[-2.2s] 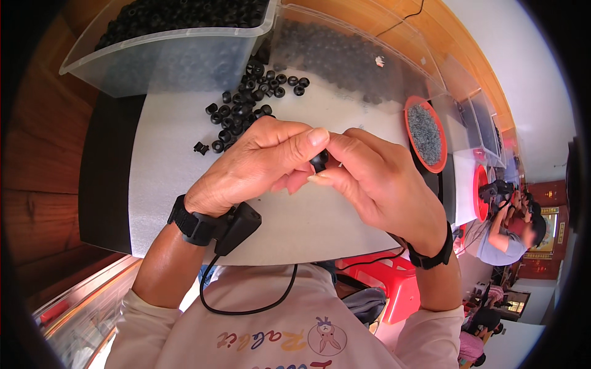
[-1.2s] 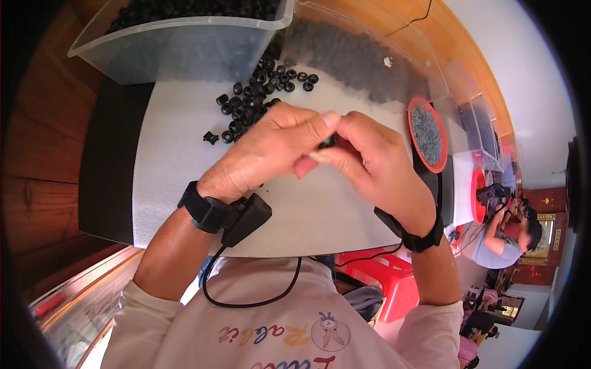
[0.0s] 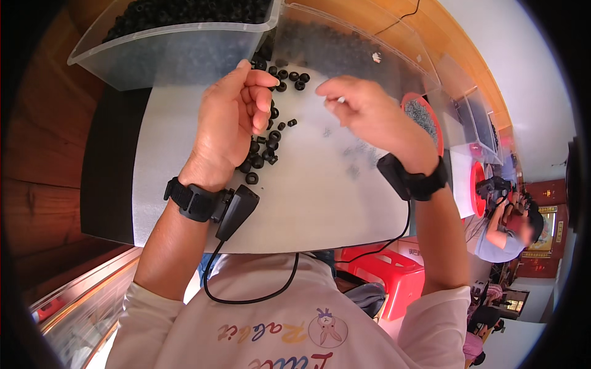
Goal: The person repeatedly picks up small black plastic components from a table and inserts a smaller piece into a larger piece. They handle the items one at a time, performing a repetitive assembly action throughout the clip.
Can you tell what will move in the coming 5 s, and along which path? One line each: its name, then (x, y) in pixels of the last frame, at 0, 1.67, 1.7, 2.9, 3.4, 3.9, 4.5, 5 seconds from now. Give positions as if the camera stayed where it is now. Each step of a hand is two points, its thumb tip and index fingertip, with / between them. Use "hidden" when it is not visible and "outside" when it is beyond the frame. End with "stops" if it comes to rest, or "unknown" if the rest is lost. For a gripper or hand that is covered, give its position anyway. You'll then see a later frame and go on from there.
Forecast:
round black plastic housing: hidden (301, 113) (301, 113) (299, 97) (304, 96) (298, 93) (302, 96) (305, 100)
left hand: (241, 62)/(272, 84) (238, 61)/(266, 75) (239, 61)/(267, 75) (286, 75)/(299, 105) (294, 83)/(310, 107) (287, 82)/(305, 104) (291, 83)/(307, 106) (295, 86)/(308, 109)
right hand: (333, 101)/(322, 90) (307, 116)/(301, 109) (308, 116)/(301, 108) (304, 103)/(303, 88) (340, 110)/(337, 103) (370, 133)/(368, 131) (361, 135)/(362, 132) (318, 95)/(320, 101)

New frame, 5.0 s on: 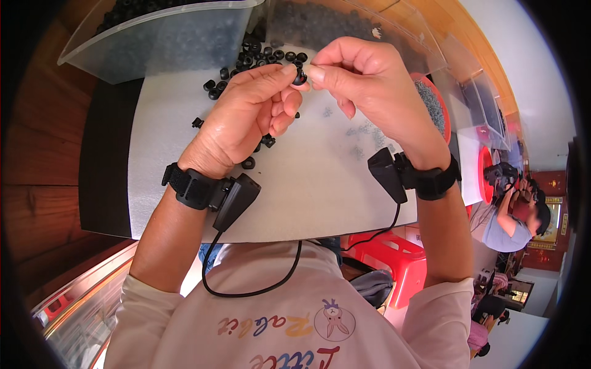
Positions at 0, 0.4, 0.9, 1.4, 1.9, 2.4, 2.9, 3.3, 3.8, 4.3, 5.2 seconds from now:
round black plastic housing: (299, 77) (296, 73) (297, 76) (293, 66) (282, 59) (305, 81) (311, 90) (313, 92) (314, 95) (317, 97) (324, 123)
small black plastic plunger: (297, 114) (297, 114) (297, 114) (296, 113) (294, 112) (336, 88) (337, 89) (330, 91) (324, 93) (325, 98) hidden
left hand: (287, 63)/(303, 87) (284, 61)/(301, 85) (285, 62)/(303, 87) (275, 51)/(297, 79) (265, 47)/(284, 75) (291, 64)/(298, 93) (301, 72)/(301, 103) (306, 73)/(303, 107) (308, 74)/(307, 111) (309, 73)/(321, 106) (332, 92)/(310, 139)
right hand: (312, 70)/(315, 77) (302, 62)/(309, 75) (301, 63)/(309, 74) (295, 51)/(303, 73) (297, 116)/(296, 109) (334, 98)/(337, 92) (342, 101)/(341, 88) (338, 103)/(335, 93) (339, 104)/(337, 96) (339, 108)/(337, 101) (327, 136)/(329, 119)

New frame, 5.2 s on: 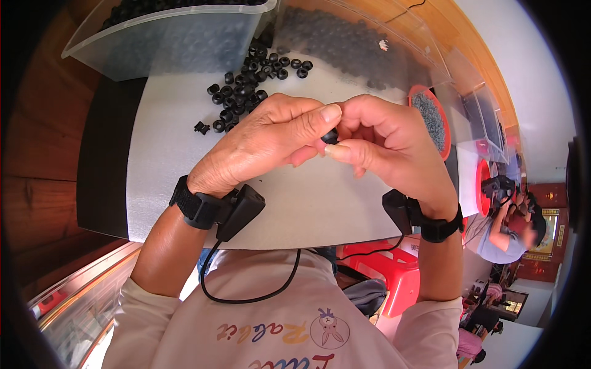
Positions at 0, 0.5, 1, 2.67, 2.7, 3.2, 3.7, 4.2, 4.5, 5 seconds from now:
round black plastic housing: (330, 137) (324, 137) (326, 121) hidden hidden hidden hidden hidden hidden hidden
round black plastic housing: hidden hidden hidden hidden hidden (300, 76) (341, 89) (318, 99) (317, 91) (324, 95)
left hand: (341, 107)/(315, 151) (332, 113)/(309, 155) (317, 81)/(317, 135) (306, 75)/(319, 100) (305, 74)/(318, 99) (288, 66)/(285, 103) (327, 70)/(323, 118) (304, 85)/(303, 122) (301, 80)/(301, 115) (308, 78)/(311, 116)
right hand: (333, 150)/(335, 132) (322, 142)/(320, 135) (325, 129)/(323, 106) (322, 88)/(319, 80) (320, 89)/(315, 80) (352, 117)/(350, 109) (337, 129)/(335, 123) (353, 115)/(351, 110) (356, 114)/(351, 95) (344, 107)/(338, 88)

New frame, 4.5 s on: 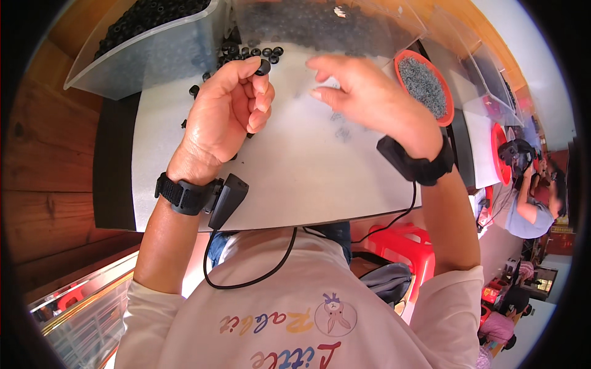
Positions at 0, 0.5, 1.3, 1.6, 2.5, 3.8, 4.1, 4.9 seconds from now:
small metal spring: hidden hidden hidden hidden hidden (290, 64) (267, 61) hidden
left hand: (247, 61)/(252, 90) (256, 58)/(264, 90) (239, 54)/(257, 76) (238, 53)/(257, 75) (236, 56)/(256, 76) (244, 59)/(263, 82) stops
right hand: (320, 81)/(314, 66) (295, 74)/(288, 60) (348, 87)/(343, 75) (346, 90)/(342, 83) (334, 83)/(328, 79) (292, 72)/(287, 66) (273, 65)/(276, 67) (259, 54)/(264, 57)

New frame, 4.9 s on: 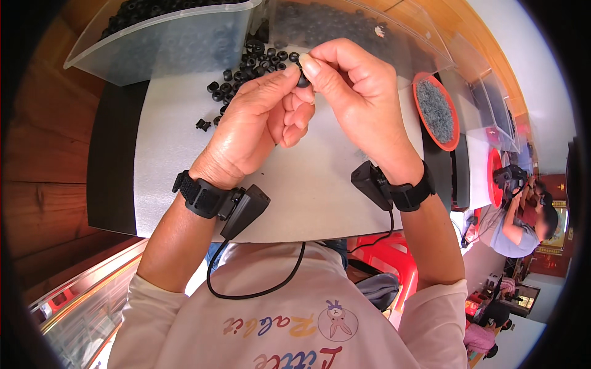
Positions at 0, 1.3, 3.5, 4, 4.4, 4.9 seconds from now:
round black plastic housing: (303, 79) (294, 76) (287, 78) (311, 99) (317, 104) (321, 109)
small black plastic plunger: hidden hidden (320, 91) (336, 103) (337, 106) (335, 110)
left hand: (286, 64)/(307, 95) (278, 62)/(297, 93) (268, 59)/(285, 91) (301, 79)/(305, 114) (308, 81)/(308, 121) (317, 86)/(313, 125)
right hand: (307, 65)/(311, 69) (324, 93)/(305, 65) (323, 88)/(314, 86) (337, 111)/(341, 102) (344, 116)/(346, 105) (349, 118)/(346, 108)

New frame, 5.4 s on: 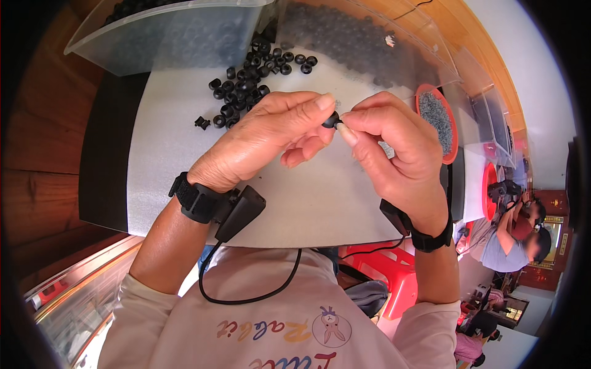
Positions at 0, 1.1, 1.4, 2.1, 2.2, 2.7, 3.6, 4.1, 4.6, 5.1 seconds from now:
round black plastic housing: (330, 120) (331, 151) (327, 140) (327, 108) (325, 107) (317, 105) (320, 107) (326, 142) (325, 138) (320, 125)
small black plastic plunger: (339, 122) hidden hidden (333, 119) (329, 119) (319, 115) (328, 115) hidden hidden hidden
left hand: (333, 95)/(321, 143) (339, 123)/(314, 166) (335, 103)/(319, 154) (325, 81)/(311, 131) (324, 82)/(315, 126) (316, 77)/(310, 125) (320, 82)/(313, 126) (337, 111)/(308, 159) (336, 106)/(303, 155) (330, 91)/(304, 148)
right hand: (349, 132)/(350, 122) (329, 168)/(337, 143) (324, 156)/(337, 134) (342, 136)/(341, 124) (340, 136)/(338, 124) (322, 123)/(328, 115) (324, 126)/(337, 123) (322, 159)/(328, 127) (318, 153)/(323, 132) (313, 140)/(322, 130)

